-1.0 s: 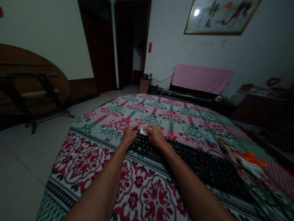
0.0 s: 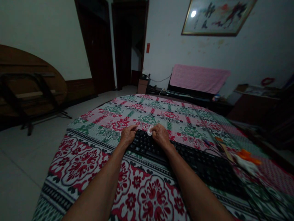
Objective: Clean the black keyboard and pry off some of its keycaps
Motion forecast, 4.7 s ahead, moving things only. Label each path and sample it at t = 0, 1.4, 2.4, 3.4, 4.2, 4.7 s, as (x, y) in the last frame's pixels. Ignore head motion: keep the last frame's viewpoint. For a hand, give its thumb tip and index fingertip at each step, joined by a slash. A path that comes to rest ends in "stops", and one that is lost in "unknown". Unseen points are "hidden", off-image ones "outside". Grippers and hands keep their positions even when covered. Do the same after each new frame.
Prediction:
small white wipe: (150, 131) (141, 134) (141, 133) (145, 134) (149, 132) (149, 133)
right hand: (154, 131)/(150, 132) (148, 134)/(141, 134) (143, 135)/(143, 136) (149, 136)/(145, 136) (152, 133)/(149, 133) (154, 134)/(150, 133)

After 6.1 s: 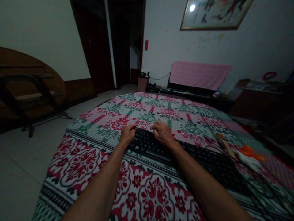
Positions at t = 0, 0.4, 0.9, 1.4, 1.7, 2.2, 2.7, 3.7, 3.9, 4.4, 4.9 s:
small white wipe: (152, 129) (151, 130) (153, 133) (152, 133) (151, 134) (149, 135) (149, 135) (151, 135) (155, 132) (153, 136) (155, 135)
right hand: (155, 130)/(151, 130) (155, 131)/(151, 131) (157, 133)/(151, 132) (157, 132)/(152, 131) (155, 133)/(150, 132) (153, 134)/(147, 133) (153, 134)/(147, 134) (154, 134)/(149, 136) (159, 131)/(153, 132) (157, 135)/(153, 136) (158, 133)/(156, 135)

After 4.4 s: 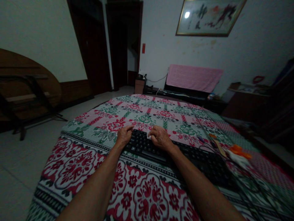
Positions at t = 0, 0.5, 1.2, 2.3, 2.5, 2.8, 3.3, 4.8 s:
small white wipe: (149, 136) (151, 136) (152, 133) (153, 136) (154, 137) (154, 137) (154, 134) (158, 134)
right hand: (153, 135)/(149, 136) (154, 134)/(151, 136) (155, 132)/(151, 131) (156, 136)/(152, 136) (159, 137)/(154, 137) (159, 138)/(154, 137) (157, 134)/(153, 134) (162, 134)/(156, 133)

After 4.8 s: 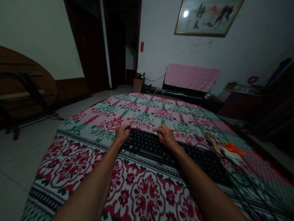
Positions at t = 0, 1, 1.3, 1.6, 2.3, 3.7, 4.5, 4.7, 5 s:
small white wipe: (155, 133) (152, 136) (151, 136) (148, 136) (148, 137) (146, 137) (142, 138) (142, 139) (139, 137)
right hand: (159, 132)/(154, 131) (153, 136)/(151, 137) (155, 137)/(152, 139) (151, 135)/(147, 135) (151, 137)/(148, 137) (150, 137)/(146, 138) (145, 138)/(141, 137) (145, 139)/(142, 140) (143, 137)/(138, 135)

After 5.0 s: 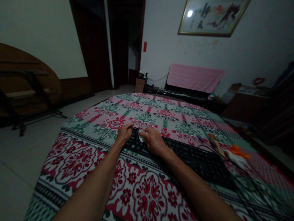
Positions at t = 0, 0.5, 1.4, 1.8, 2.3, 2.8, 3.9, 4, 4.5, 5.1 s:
small white wipe: (141, 136) (141, 137) (134, 132) (133, 133) (145, 137) (146, 137) (148, 138) (149, 138) (151, 137) (152, 136)
right hand: (146, 137)/(140, 134) (145, 137)/(140, 136) (137, 135)/(133, 133) (135, 134)/(131, 133) (150, 138)/(145, 139) (151, 138)/(147, 139) (152, 140)/(148, 140) (153, 140)/(149, 140) (156, 138)/(150, 137) (157, 136)/(151, 134)

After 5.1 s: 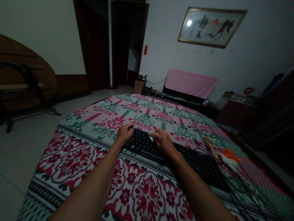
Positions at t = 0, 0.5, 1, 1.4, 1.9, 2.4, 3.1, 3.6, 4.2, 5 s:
left hand: (132, 129)/(134, 125) (132, 129)/(134, 125) (132, 129)/(134, 125) (132, 128)/(134, 125) (132, 129)/(134, 125) (132, 128)/(134, 125) (132, 128)/(134, 125) (132, 128)/(134, 125) (132, 128)/(134, 125) (143, 131)/(144, 130)

